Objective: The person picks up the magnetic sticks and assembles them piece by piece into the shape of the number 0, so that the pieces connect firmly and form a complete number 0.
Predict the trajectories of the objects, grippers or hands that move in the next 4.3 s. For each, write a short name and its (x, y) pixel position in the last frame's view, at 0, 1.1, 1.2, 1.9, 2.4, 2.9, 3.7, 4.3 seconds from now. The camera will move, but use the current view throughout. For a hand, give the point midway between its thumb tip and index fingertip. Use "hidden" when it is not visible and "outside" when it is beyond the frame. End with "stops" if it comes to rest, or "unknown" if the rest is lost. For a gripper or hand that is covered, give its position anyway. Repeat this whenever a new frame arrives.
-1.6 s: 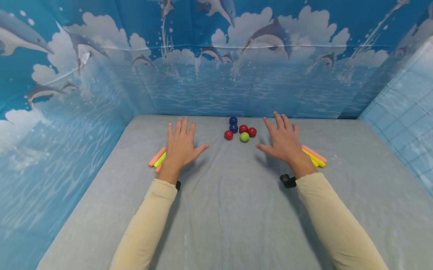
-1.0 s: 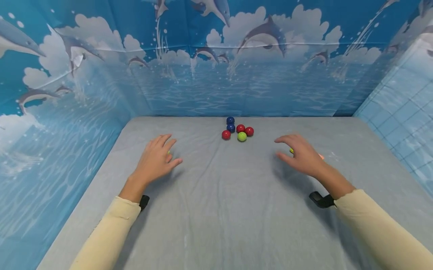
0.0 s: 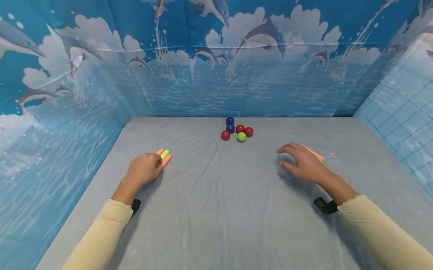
orange magnetic stick: (164, 162) (177, 157) (182, 155) (217, 145) (229, 146) (233, 145) stops
left hand: (169, 166) (183, 159) (188, 157) (222, 146) (232, 146) stops
right hand: (286, 158) (281, 156) (281, 155) (274, 150) (270, 147) (264, 142) (249, 136) (250, 139)

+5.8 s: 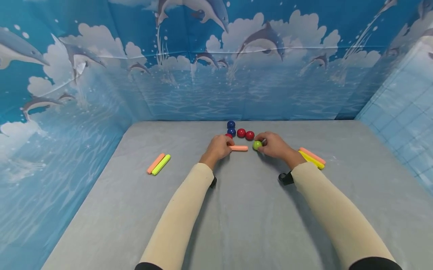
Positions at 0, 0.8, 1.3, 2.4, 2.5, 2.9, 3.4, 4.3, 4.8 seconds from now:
red ball: (228, 138) (228, 138) hidden (220, 139) (219, 139) (218, 141) (215, 141) (220, 142) (220, 141)
left hand: (239, 148) (239, 146) (238, 145) (228, 138) (226, 139) (225, 140) (222, 140) (227, 142) (227, 140)

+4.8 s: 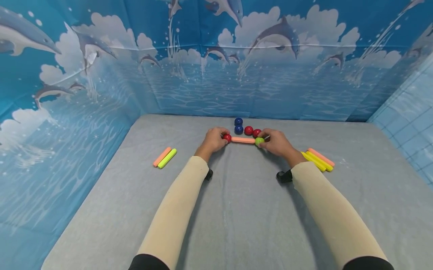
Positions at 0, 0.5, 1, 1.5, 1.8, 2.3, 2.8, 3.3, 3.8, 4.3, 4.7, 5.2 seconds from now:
orange magnetic stick: (162, 157) (162, 157) (162, 157) (162, 157) (162, 157) (162, 157) (163, 156) (161, 157) (161, 158) (159, 158) (167, 150) (189, 151)
left hand: (235, 138) (235, 137) (227, 135) (199, 141) (180, 145) (169, 154) (171, 151) (170, 153) (171, 153) (169, 153) (176, 145) (198, 143)

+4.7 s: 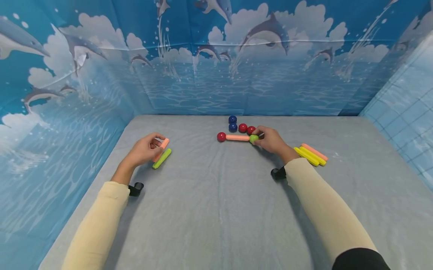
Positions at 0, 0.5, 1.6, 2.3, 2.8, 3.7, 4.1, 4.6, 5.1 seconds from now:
orange magnetic stick: (162, 149) (183, 150) (215, 148) (217, 149) (219, 148) stops
left hand: (170, 144) (192, 141) (223, 141) (225, 142) (226, 142) (226, 144) (222, 143) (224, 137) (227, 137)

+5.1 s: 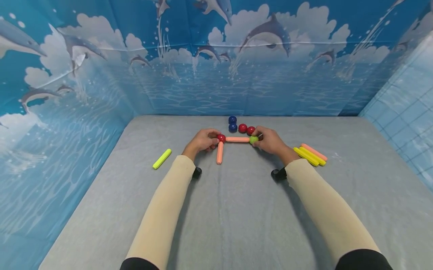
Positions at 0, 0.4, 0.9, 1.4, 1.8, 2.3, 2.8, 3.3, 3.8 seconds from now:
right hand: (260, 141) (260, 141) (260, 141) (261, 141) (260, 141) (263, 128) stops

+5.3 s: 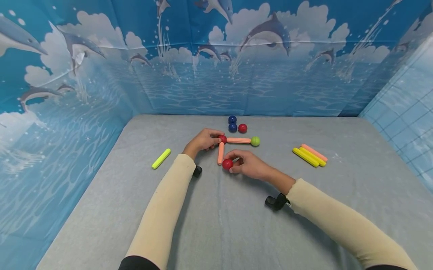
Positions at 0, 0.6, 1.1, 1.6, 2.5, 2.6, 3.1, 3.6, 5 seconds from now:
red ball: (227, 164) (222, 166) (220, 169) (221, 168) (218, 166) stops
left hand: (229, 137) (229, 137) (230, 138) (229, 138) (229, 137) (229, 136) (229, 135) (229, 136) (180, 151)
right hand: (233, 164) (228, 167) (227, 169) (228, 169) (225, 167) (225, 167) (225, 166) (226, 166) (232, 137)

